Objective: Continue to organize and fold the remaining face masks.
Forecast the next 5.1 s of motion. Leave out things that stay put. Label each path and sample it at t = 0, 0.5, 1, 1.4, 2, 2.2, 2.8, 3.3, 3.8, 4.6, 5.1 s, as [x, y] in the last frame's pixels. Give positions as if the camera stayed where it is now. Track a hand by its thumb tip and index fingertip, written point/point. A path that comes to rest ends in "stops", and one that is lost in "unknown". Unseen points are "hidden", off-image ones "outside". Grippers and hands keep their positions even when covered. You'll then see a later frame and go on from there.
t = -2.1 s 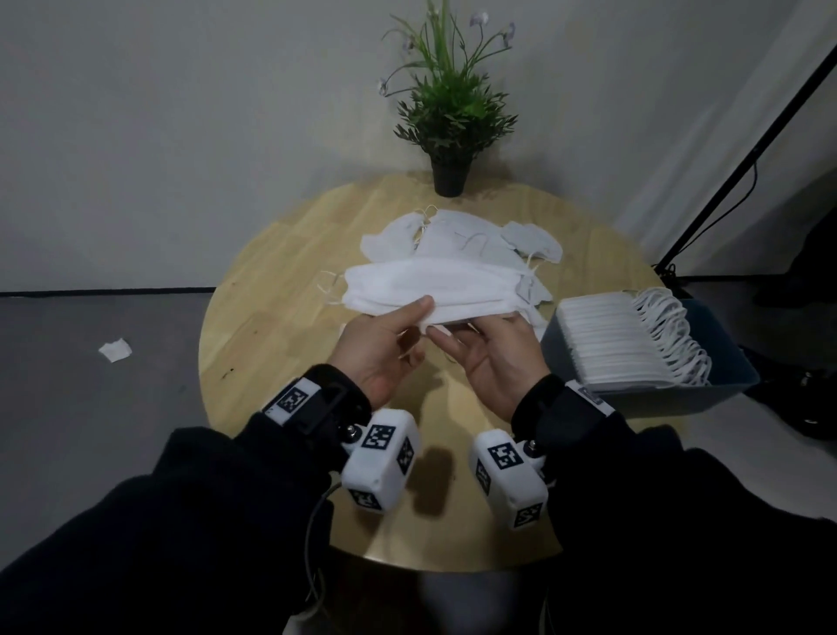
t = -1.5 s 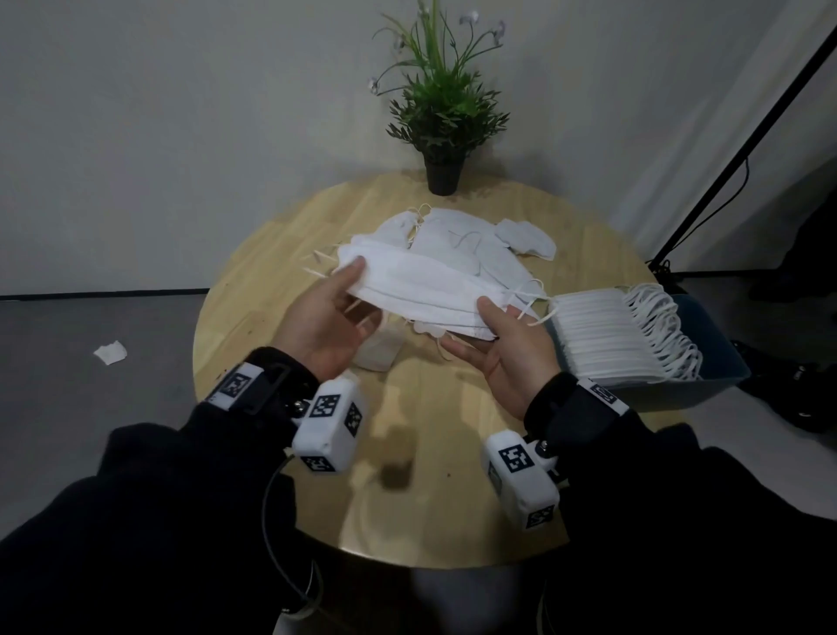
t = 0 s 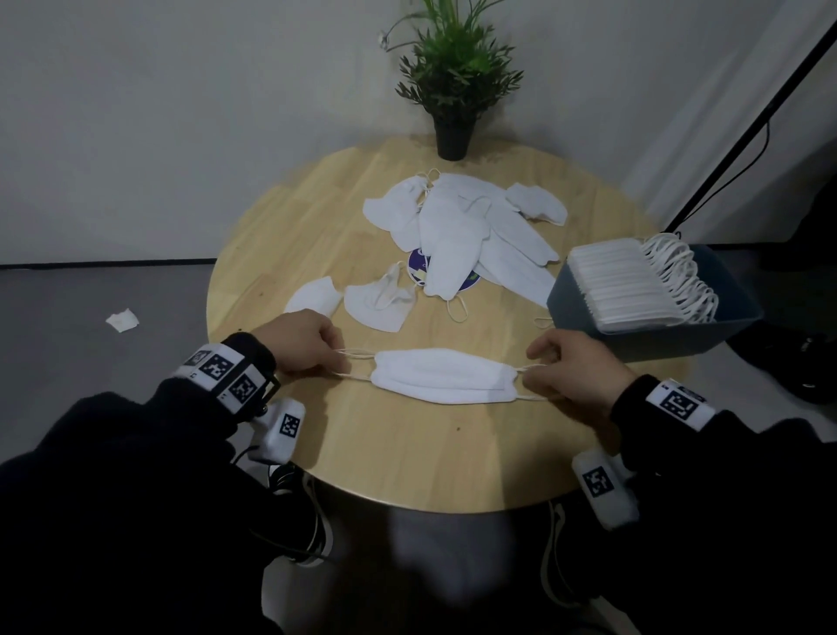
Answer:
white face mask: [451, 245] [451, 245] [467, 236] [436, 231] [372, 201] [366, 188] [362, 167] [413, 169] [390, 223] [426, 219] [372, 212]
white face mask: [517, 274] [517, 274] [517, 274] [506, 248] [460, 237] [497, 187] [456, 137] [472, 248] [476, 228] [465, 232] [396, 210]
left hand: [346, 372]/[335, 359] [396, 395]/[423, 357] [470, 265]/[448, 235] [409, 270]/[403, 265] [377, 231]/[377, 215] [374, 201]/[378, 198] [379, 207]/[394, 201] [428, 171]/[423, 208] [389, 222]/[393, 217] [439, 242]/[440, 229] [373, 218]/[372, 207]
right hand: [527, 381]/[530, 357] [478, 405]/[465, 357] [494, 282]/[511, 263] [499, 296]/[492, 288] [480, 251]/[473, 258] [502, 200]/[504, 202] [462, 141]/[458, 142] [476, 282]/[464, 266] [501, 244]/[476, 220] [458, 258]/[456, 239] [495, 274]/[496, 264]

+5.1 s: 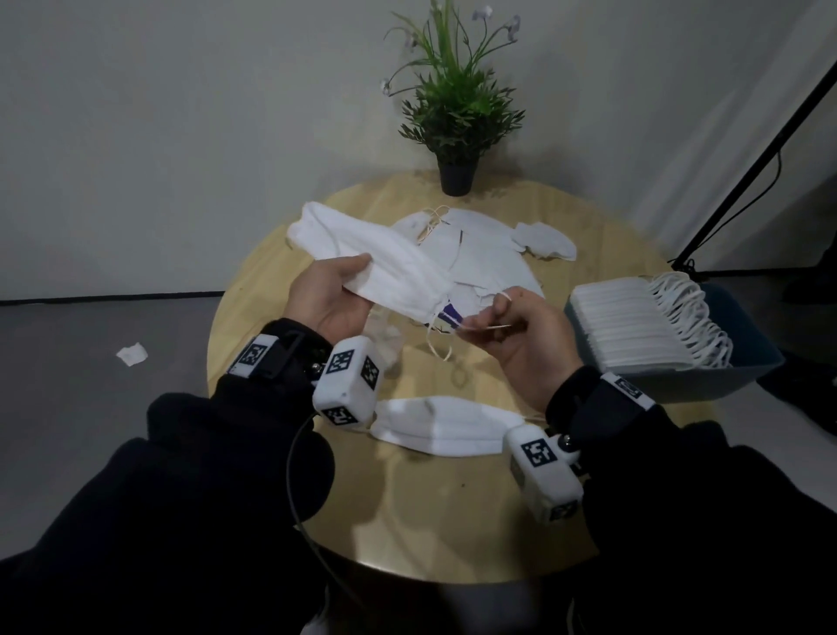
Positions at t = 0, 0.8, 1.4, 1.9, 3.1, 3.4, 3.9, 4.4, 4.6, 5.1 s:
white face mask: [370, 262] [432, 284] [435, 402] [446, 426] stops
white face mask: [392, 266] [439, 296] [438, 414] [446, 431] hidden hidden hidden hidden hidden hidden
white face mask: hidden hidden [435, 259] [435, 259] [435, 259] [448, 247] [458, 243] [419, 275] [431, 222] [529, 280]
folded white face mask: hidden hidden [477, 307] [477, 307] [477, 307] [477, 307] [475, 287] [440, 332] [429, 362] [429, 362]
left hand: [372, 265]/[372, 253] [305, 249]/[303, 249] [316, 383]/[320, 371] [343, 399]/[340, 387] [435, 424]/[439, 375] [453, 275]/[441, 258] [438, 267]/[421, 261] [401, 295]/[387, 274] [415, 235]/[406, 240] [458, 224]/[474, 213]
right hand: [499, 322]/[498, 314] [579, 295]/[589, 307] [557, 384]/[550, 374] [564, 425]/[546, 414] [465, 405]/[477, 368] [477, 327]/[493, 306] [482, 283]/[494, 286] [476, 312]/[492, 290] [482, 272]/[481, 283] [525, 286]/[511, 271]

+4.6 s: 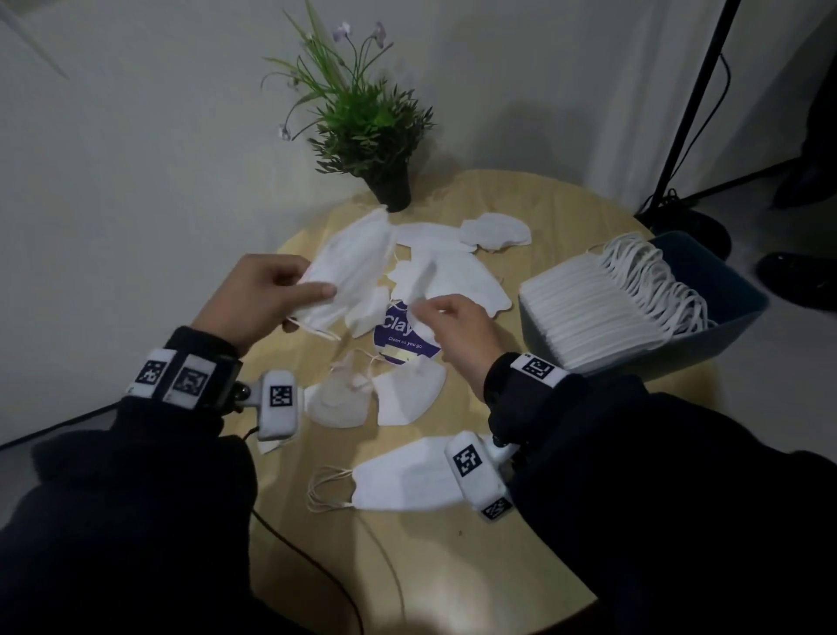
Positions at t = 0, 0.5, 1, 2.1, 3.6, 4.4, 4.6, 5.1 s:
white face mask: [345, 268] [470, 293] [464, 288] [429, 361] [403, 397] [401, 381] [399, 375] [382, 380]
white face mask: [429, 237] [433, 235] [439, 232] [359, 303] [406, 399] [403, 390] [403, 388] [378, 404]
left hand: [333, 288]/[325, 295] [396, 246]/[410, 229] [408, 252]/[409, 249] [331, 345]/[333, 328] [321, 388]/[323, 398] [227, 338]/[215, 379] [277, 373]/[261, 386] [220, 337]/[214, 361]
right hand: [415, 302]/[422, 310] [468, 300]/[451, 287] [464, 288]/[448, 292] [422, 339]/[413, 338] [454, 394]/[461, 399] [469, 365]/[454, 362] [468, 362]/[451, 359] [476, 402]/[448, 391]

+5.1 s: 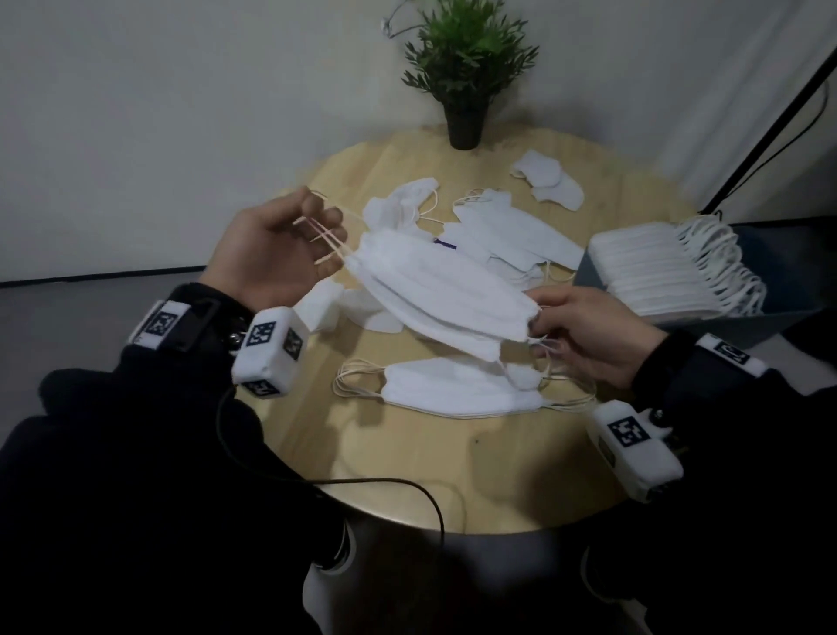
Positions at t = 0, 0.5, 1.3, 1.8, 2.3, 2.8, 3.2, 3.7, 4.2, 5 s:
white face mask: [447, 285] [385, 271] [466, 381] [465, 387] [465, 390] [469, 385] stops
white face mask: [425, 314] [381, 284] [464, 389] [464, 391] hidden hidden hidden hidden hidden hidden
white face mask: [526, 230] [526, 230] [526, 230] [526, 230] [526, 230] [526, 230] [526, 230] [522, 171] [487, 253] [494, 240]
white face mask: [490, 246] [490, 246] [490, 246] [490, 246] [490, 246] [490, 246] [490, 246] [490, 246] [477, 223] [449, 176]
left hand: [316, 195]/[310, 214] [256, 168]/[249, 182] [344, 368]/[342, 353] [354, 369]/[347, 364] [421, 415]/[434, 380] [456, 385]/[442, 346] [477, 254]/[537, 212] [492, 160]/[492, 169] [464, 217]/[468, 228] [453, 184]/[446, 193]
right hand: [528, 330]/[504, 313] [516, 337]/[521, 331] [581, 363]/[562, 351] [547, 367]/[543, 343] [503, 409]/[474, 345] [470, 379]/[480, 319] [491, 280]/[508, 262] [507, 270]/[519, 257] [487, 246]/[476, 254] [515, 270]/[482, 240]

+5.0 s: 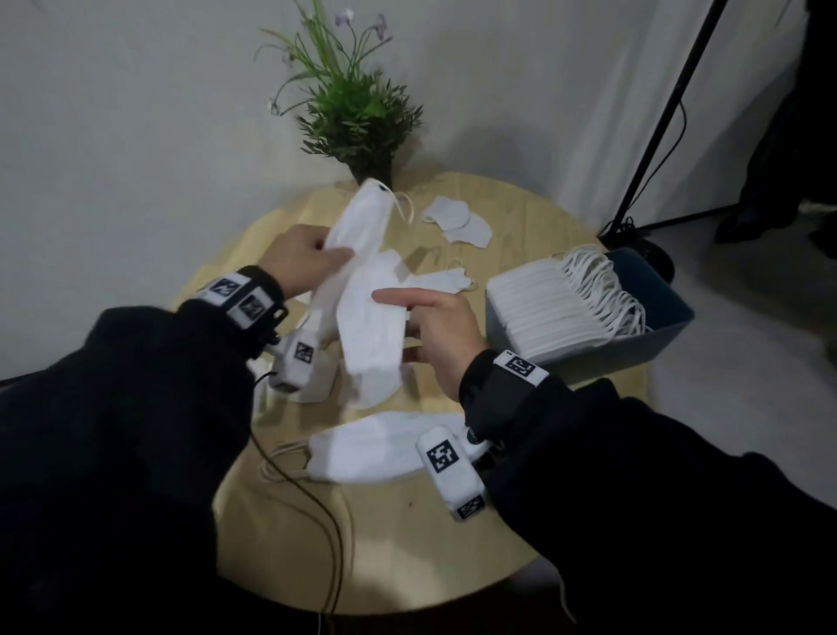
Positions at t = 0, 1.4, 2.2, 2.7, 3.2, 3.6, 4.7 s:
white face mask: [371, 314] [362, 362] [320, 425] [306, 442] [309, 401] [355, 457] hidden
white face mask: [356, 236] [381, 327] [346, 394] [334, 409] [350, 356] [377, 426] [384, 446]
left hand: [350, 250]/[345, 259] [361, 358]/[349, 351] [331, 408]/[335, 406] [295, 429]/[295, 425] [177, 339]/[170, 349] [255, 437]/[251, 423] [352, 500]/[357, 434]
right hand: [414, 328]/[376, 306] [398, 353]/[378, 331] [443, 304]/[455, 318] [450, 368]/[439, 344] [488, 369]/[479, 352] [494, 387]/[475, 385] [435, 486]/[398, 393]

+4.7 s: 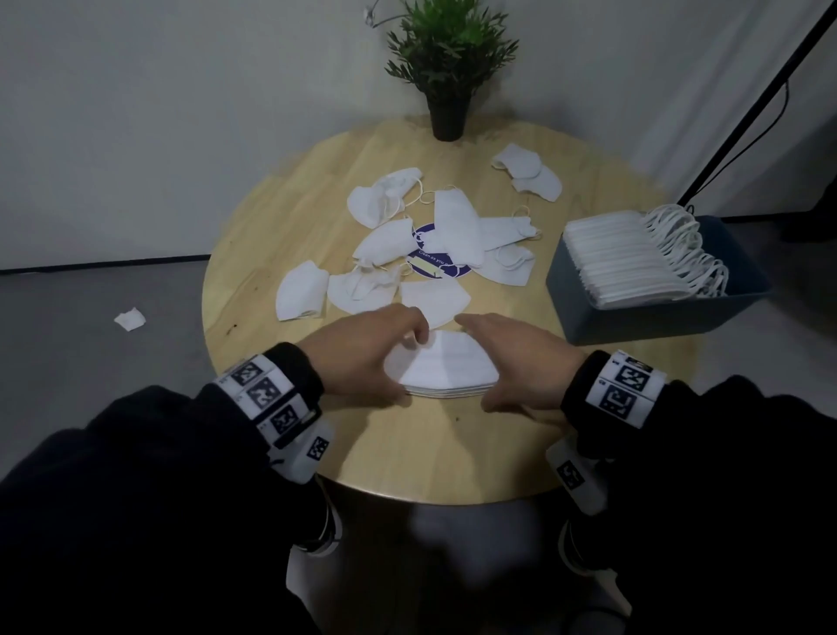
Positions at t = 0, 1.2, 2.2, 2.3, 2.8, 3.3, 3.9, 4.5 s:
white face mask: [458, 227] [460, 202] [520, 132] [521, 126] [535, 116] [380, 236] [466, 225] [469, 222]
white face mask: [505, 232] [505, 232] [478, 251] [482, 250] [430, 186] [335, 206] [361, 221] [401, 242]
left hand: [409, 402]/[420, 345] [461, 218]/[430, 216] [471, 247]/[464, 227] [465, 251]/[460, 240] [422, 212]/[399, 182] [377, 248]/[393, 243] [362, 237]/[362, 217] [402, 248]/[404, 233]
right hand: [485, 405]/[460, 318] [455, 250]/[453, 251] [498, 191]/[533, 157] [500, 200]/[544, 155] [538, 217]/[542, 173] [406, 299]/[414, 281] [472, 266]/[468, 256] [491, 260]/[493, 241]

